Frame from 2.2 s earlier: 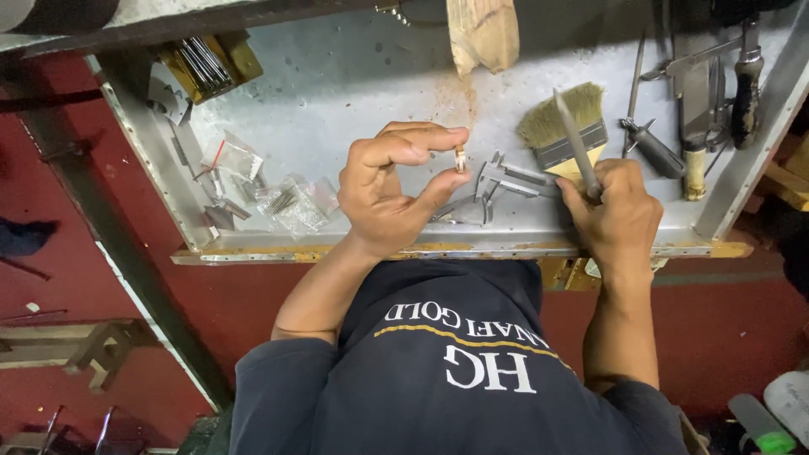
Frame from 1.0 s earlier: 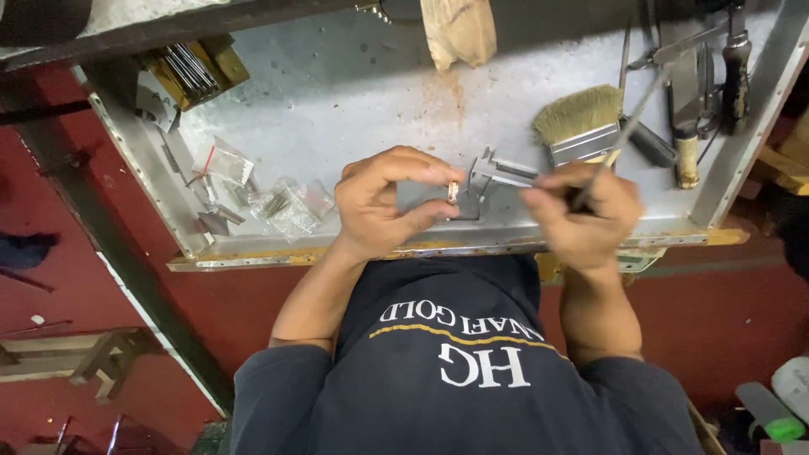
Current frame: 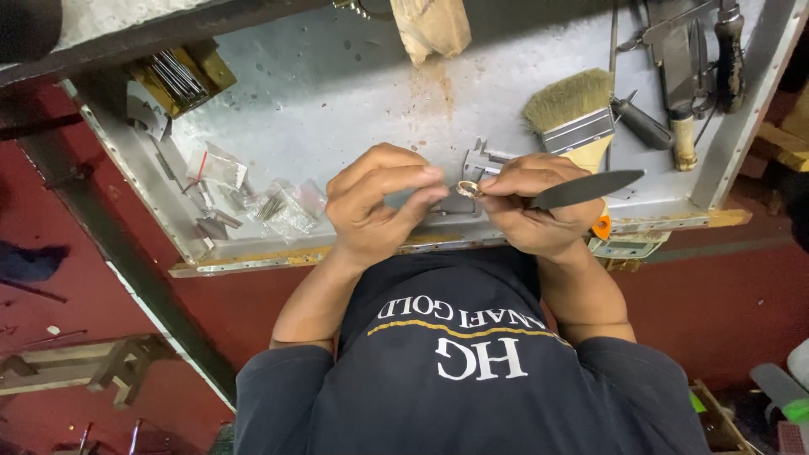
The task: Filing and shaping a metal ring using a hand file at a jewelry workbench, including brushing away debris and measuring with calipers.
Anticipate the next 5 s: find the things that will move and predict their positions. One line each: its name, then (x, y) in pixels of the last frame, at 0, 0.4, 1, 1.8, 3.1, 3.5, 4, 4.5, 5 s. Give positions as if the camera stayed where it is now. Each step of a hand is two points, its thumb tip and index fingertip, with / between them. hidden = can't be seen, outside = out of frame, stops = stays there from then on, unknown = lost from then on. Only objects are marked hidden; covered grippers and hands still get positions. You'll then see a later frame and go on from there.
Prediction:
gold metal ring: (468, 190) (468, 194) (465, 196) (449, 196) (426, 98) (426, 78) (425, 65) (417, 63) (433, 71)
steel hand file: (584, 190) (592, 186) (601, 193) (548, 98) (483, 96) (462, 116) (472, 107) (454, 94) (478, 117)
left hand: (444, 188)/(438, 175) (456, 195)/(457, 187) (453, 194)/(453, 180) (443, 208)/(439, 200) (416, 114)/(426, 109) (414, 91)/(425, 91) (416, 79)/(422, 89) stops
right hand: (475, 183)/(481, 183) (477, 186)/(484, 184) (470, 190)/(479, 186) (456, 181)/(454, 177) (506, 164)/(514, 129) (511, 174)/(509, 164) (521, 162)/(507, 157) (513, 146)/(491, 142) (514, 173)/(501, 165)

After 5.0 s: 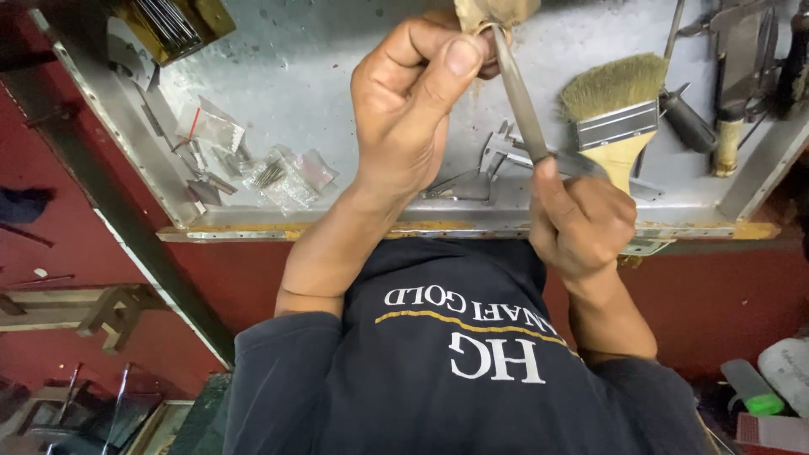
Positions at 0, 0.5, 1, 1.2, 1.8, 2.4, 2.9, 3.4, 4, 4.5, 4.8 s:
gold metal ring: (489, 38) (475, 25) (489, 33) (474, 20) (485, 31) (487, 33) (475, 26) (488, 37) (492, 178) (493, 212) (496, 213)
steel hand file: (520, 96) (504, 65) (520, 86) (503, 61) (512, 78) (521, 86) (499, 57) (528, 87) (578, 105) (542, 182) (576, 172)
left hand: (467, 48)/(471, 61) (466, 47)/(471, 55) (466, 46)/(473, 56) (467, 48)/(473, 55) (466, 45)/(473, 57) (465, 44)/(473, 53) (465, 46)/(469, 57) (460, 45)/(475, 51) (476, 165)/(499, 160) (482, 209)/(487, 198) (483, 209)/(486, 195)
right hand: (550, 165)/(541, 155) (555, 141)/(530, 130) (556, 157)/(544, 149) (562, 137)/(533, 128) (552, 154)/(540, 147) (562, 149)/(545, 142) (556, 124)/(538, 119) (571, 149)/(563, 145) (496, 199)/(523, 175) (507, 208)/(520, 205) (504, 209)/(512, 203)

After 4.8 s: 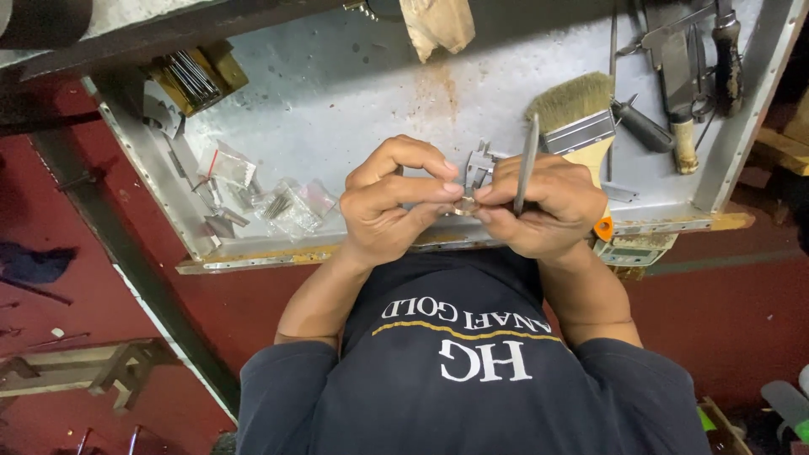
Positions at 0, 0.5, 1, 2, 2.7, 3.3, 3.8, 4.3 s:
gold metal ring: (465, 206) (450, 193) (455, 191) (459, 176) (430, 76) (436, 72) (432, 70) (438, 65)
steel hand file: (526, 164) (557, 113) (556, 86) (437, 125) (453, 94) (473, 102) (460, 83) (477, 99)
left hand: (454, 204)/(455, 190) (462, 206)/(447, 198) (465, 199)/(415, 156) (450, 179)/(458, 176) (425, 84)/(430, 79) (427, 82)/(432, 76) (419, 76)/(433, 77) (419, 72)/(427, 81)
right hand: (471, 201)/(478, 197) (502, 182)/(499, 165) (507, 183)/(501, 159) (465, 177)/(470, 154) (502, 155)/(498, 144) (510, 161)/(501, 153) (493, 142)/(483, 120) (508, 156)/(497, 143)

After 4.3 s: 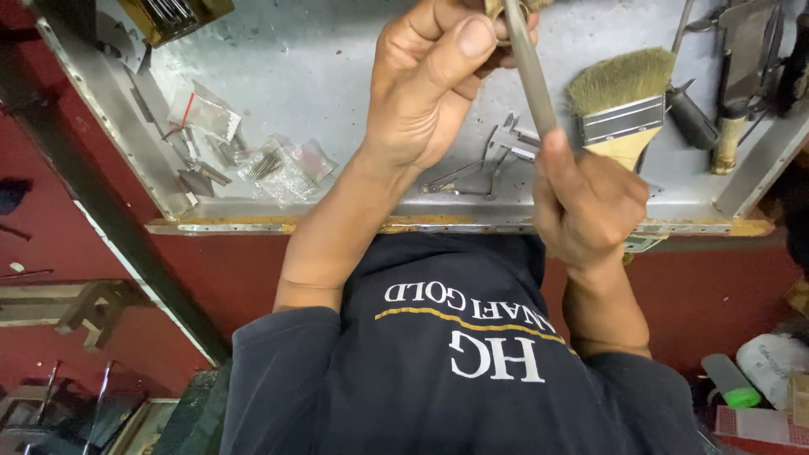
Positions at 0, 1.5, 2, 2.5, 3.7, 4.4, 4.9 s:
gold metal ring: (507, 24) (504, 24) (500, 19) (498, 26) stops
steel hand file: (531, 70) (535, 67) (515, 37) (537, 58) (516, 50) (517, 46) (535, 58)
right hand: (553, 142)/(551, 130) (576, 145)/(556, 132) (560, 116)/(541, 103) (589, 129)/(570, 125) (572, 127)/(548, 118) (583, 118)/(552, 106) (591, 113)/(566, 112)

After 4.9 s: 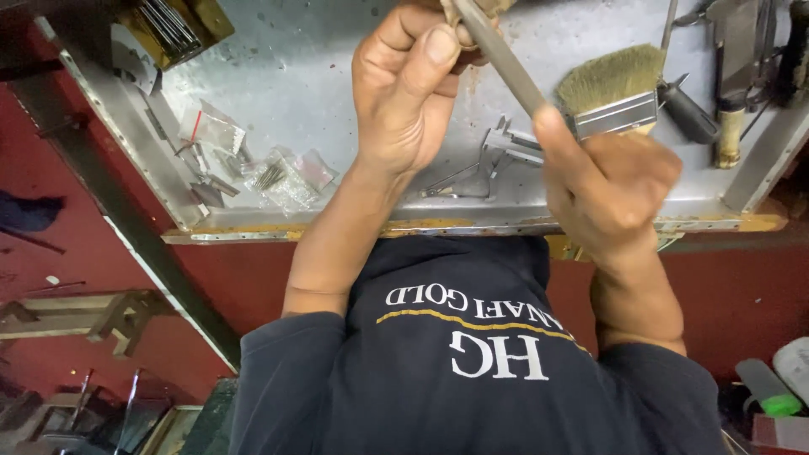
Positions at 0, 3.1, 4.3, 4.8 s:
gold metal ring: (465, 34) (480, 161) (473, 166) (469, 164)
steel hand file: (502, 61) (549, 158) stops
left hand: (448, 39)/(458, 43) (495, 181)/(468, 161) (488, 190)/(410, 148) (482, 191)/(407, 145)

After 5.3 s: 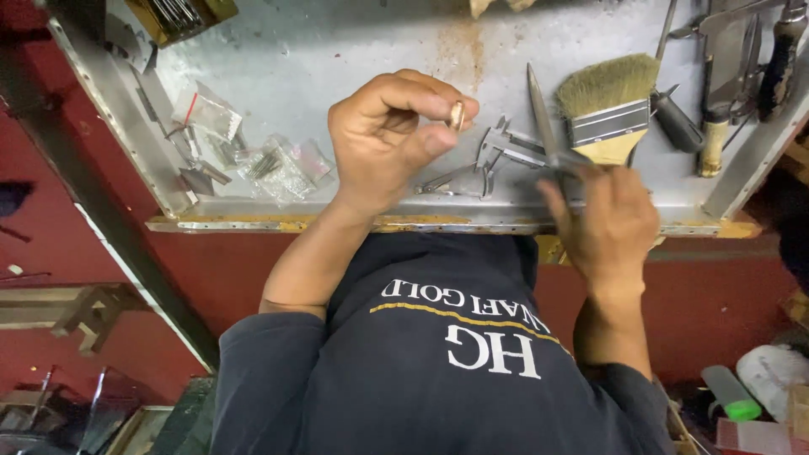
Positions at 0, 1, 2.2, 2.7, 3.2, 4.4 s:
gold metal ring: (456, 116) (468, 37) (478, 30) (468, 40) (465, 38) (471, 28)
steel hand file: (545, 131) (503, 37) (503, 9) (531, 39) (503, 17) (522, 35)
left hand: (459, 135)/(445, 112) (457, 49)/(453, 47) (456, 42)/(457, 38) (454, 48)/(458, 42) (454, 45)/(457, 43) (457, 40)/(458, 42)
right hand: (548, 177)/(586, 171) (523, 134)/(523, 122) (544, 113)/(516, 108) (547, 135)/(536, 134) (546, 114)/(522, 111) (554, 132)/(526, 129)

